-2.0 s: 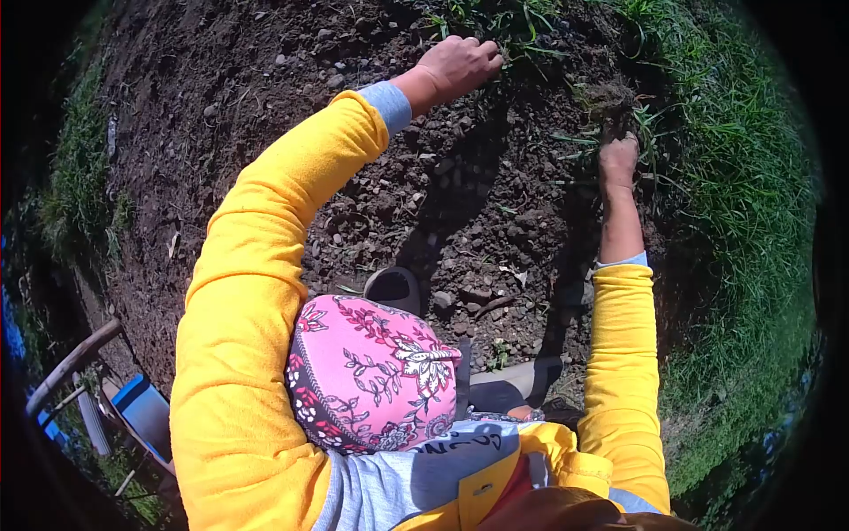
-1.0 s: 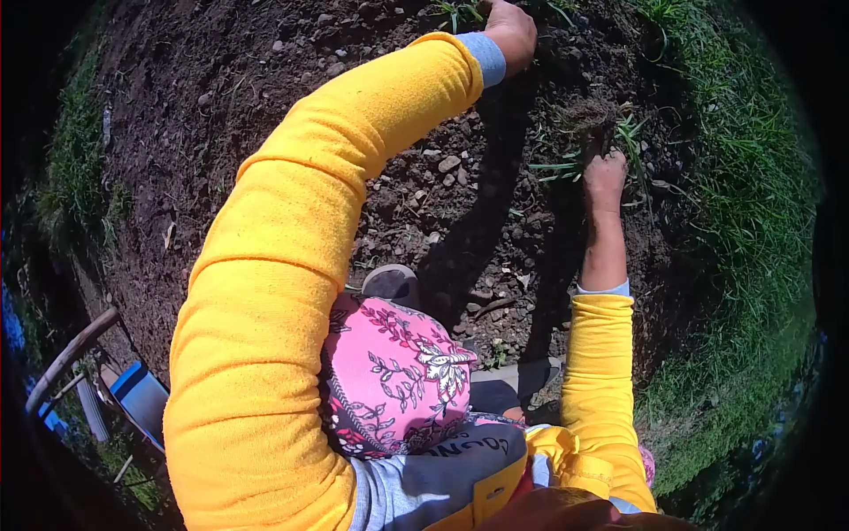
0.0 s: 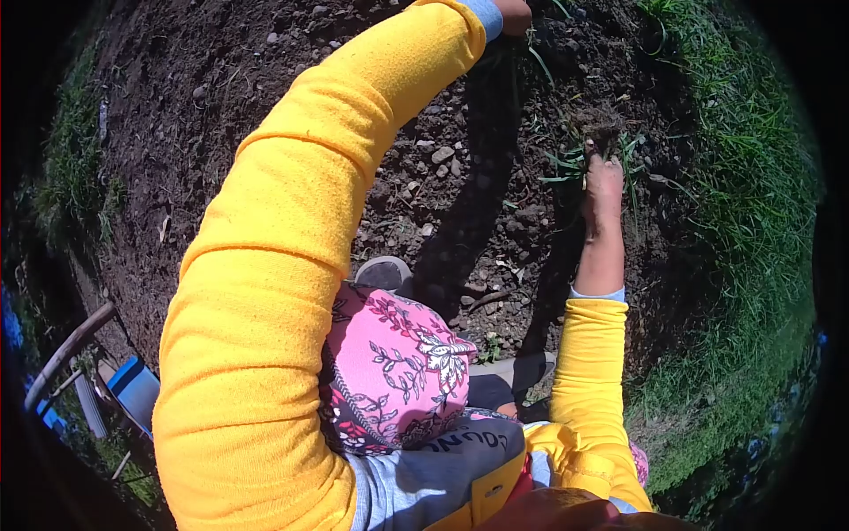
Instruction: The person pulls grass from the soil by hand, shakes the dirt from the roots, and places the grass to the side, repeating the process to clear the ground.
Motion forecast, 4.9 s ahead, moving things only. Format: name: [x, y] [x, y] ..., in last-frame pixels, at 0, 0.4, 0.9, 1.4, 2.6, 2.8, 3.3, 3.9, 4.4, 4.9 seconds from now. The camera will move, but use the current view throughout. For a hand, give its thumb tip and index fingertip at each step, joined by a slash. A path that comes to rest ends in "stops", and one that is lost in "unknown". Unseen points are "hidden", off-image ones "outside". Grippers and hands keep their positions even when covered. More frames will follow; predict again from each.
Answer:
grass clump with soil-covered roots: [597, 141] [596, 145] [595, 158] [599, 167] [597, 171] [596, 167] [605, 165] [599, 160] [605, 162] [629, 54]
leafy green grass bunch: [541, 24] [528, 6] [508, 48] [529, 11] [492, 59] [502, 10] [477, 5] [449, 30] [512, 33] [510, 82]
left hand: [522, 12]/[515, 2] [517, 20]/[506, 15] [503, 88]/[492, 68] [516, 19]/[511, 19] [476, 93]/[470, 84] [490, 34]/[493, 27] [459, 2]/[452, 1] [445, 13]/[419, 20] [495, 52]/[491, 51] [494, 91]/[483, 85]
right hand: [587, 145]/[588, 150] [584, 151]/[591, 161] [588, 159]/[585, 170] [591, 171]/[588, 180] [574, 186]/[575, 184] [579, 182]/[581, 172] [580, 172]/[583, 170] [580, 174]/[584, 170] [583, 170]/[585, 174] [609, 69]/[621, 60]

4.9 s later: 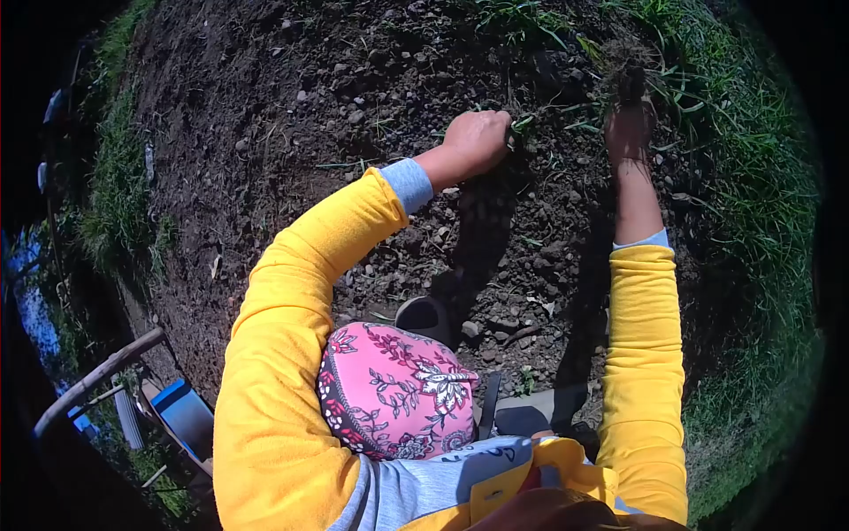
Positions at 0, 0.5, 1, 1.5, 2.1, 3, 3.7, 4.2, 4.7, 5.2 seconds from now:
grass clump with soil-covered roots: [629, 73] [615, 109] [626, 121] [624, 117] [619, 115] [666, 158] [652, 222] [650, 221] stops
leafy green grass bunch: [517, 125] [513, 89] [521, 104] [517, 2] outside [479, 36] [538, 23] [544, 22] [544, 19] [550, 39]
left hand: [506, 134]/[495, 129] [518, 104]/[494, 97] [506, 118]/[495, 109] [541, 31]/[540, 26] [528, 10]/[519, 14] [470, 56]/[464, 50] [546, 37]/[541, 38] [535, 26]/[533, 24] [539, 37]/[539, 37] [535, 50]/[538, 40]
right hand: [612, 93]/[623, 80] [602, 129]/[613, 128] [609, 137]/[616, 134] [608, 137]/[613, 132] [614, 144]/[613, 139] [662, 162]/[667, 153] [646, 228]/[652, 227] [648, 226]/[653, 220] [646, 226]/[652, 220] [640, 225]/[646, 220]

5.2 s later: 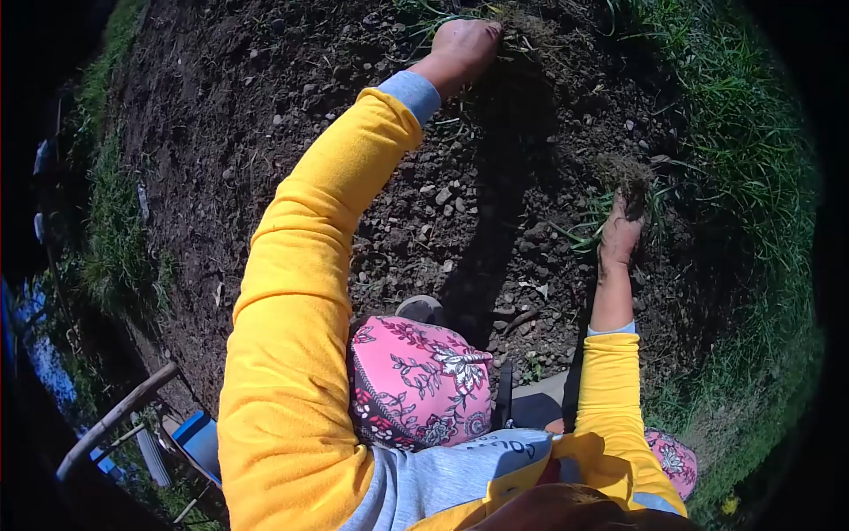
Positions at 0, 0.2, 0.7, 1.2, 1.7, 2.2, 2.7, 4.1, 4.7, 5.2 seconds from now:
leafy green grass bunch: [496, 27] [502, 22] [491, 36] [493, 29] [494, 26] [459, 4] [453, 9] [439, 8] [430, 10] outside
left hand: [484, 40]/[485, 30] [487, 30]/[487, 27] [474, 23]/[472, 28] [475, 32]/[475, 29] [481, 31]/[479, 32] [455, 10]/[452, 9] [465, 35]/[462, 32] [428, 1]/[426, 1] [411, 8]/[408, 11] [493, 31]/[492, 28]

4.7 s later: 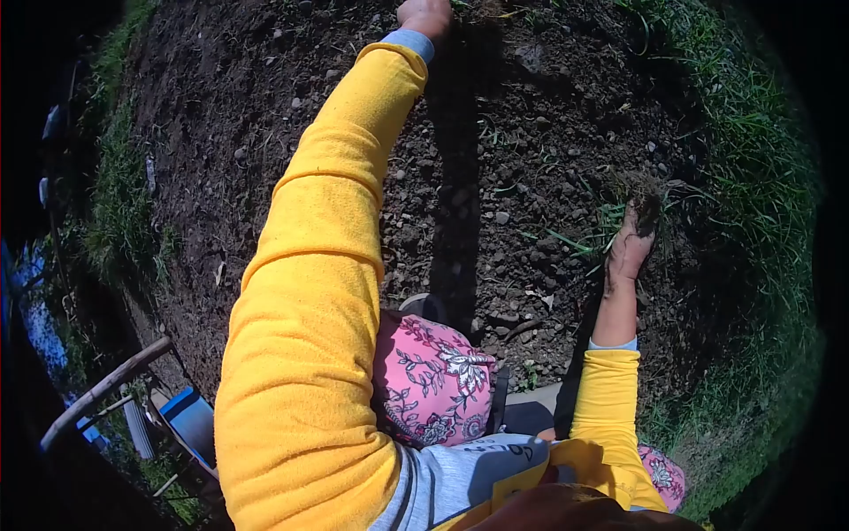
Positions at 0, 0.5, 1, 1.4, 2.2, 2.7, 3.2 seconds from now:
grass clump with soil-covered roots: [635, 199] [646, 202] [640, 197] [588, 165] [180, 220] hidden hidden
leafy green grass bunch: [464, 8] [558, 7] [535, 38] [520, 143] [180, 220] hidden hidden
left hand: [446, 4]/[442, 7] [530, 38]/[529, 34] [509, 50]/[504, 46] [512, 148]/[519, 151] [171, 225]/[173, 237] [248, 259]/[221, 235] [455, 260]/[480, 194]
right hand: [631, 203]/[634, 196] [638, 206]/[644, 198] [639, 200]/[637, 199] [569, 175]/[571, 179] [615, 285]/[610, 261] [736, 391]/[739, 374] [653, 398]/[674, 381]

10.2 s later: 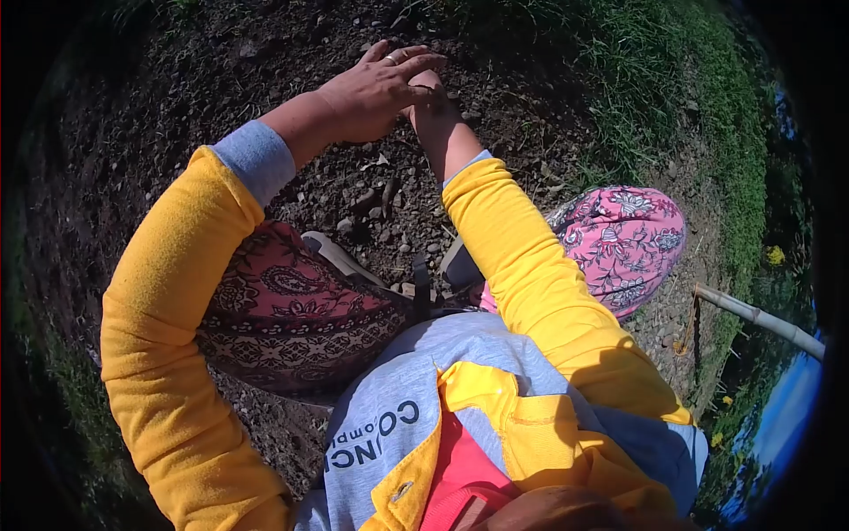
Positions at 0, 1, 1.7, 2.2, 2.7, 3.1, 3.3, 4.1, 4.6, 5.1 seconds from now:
left hand: [394, 103]/[436, 97] [386, 97]/[431, 66] [376, 73]/[390, 29] [395, 29]/[419, 7] [527, 81]/[545, 68] [584, 123]/[599, 118] [588, 135]/[603, 132] [593, 140]/[597, 134] [569, 174]/[580, 174] [547, 154]/[553, 154]
right hand: [408, 59]/[395, 59] [411, 18]/[401, 26] [664, 72]/[663, 79] [601, 251]/[601, 259] [596, 243]/[598, 252] [600, 217]/[598, 221] [600, 210]/[598, 214] [598, 211]/[594, 216] [589, 202]/[584, 209] [586, 205]/[583, 211]

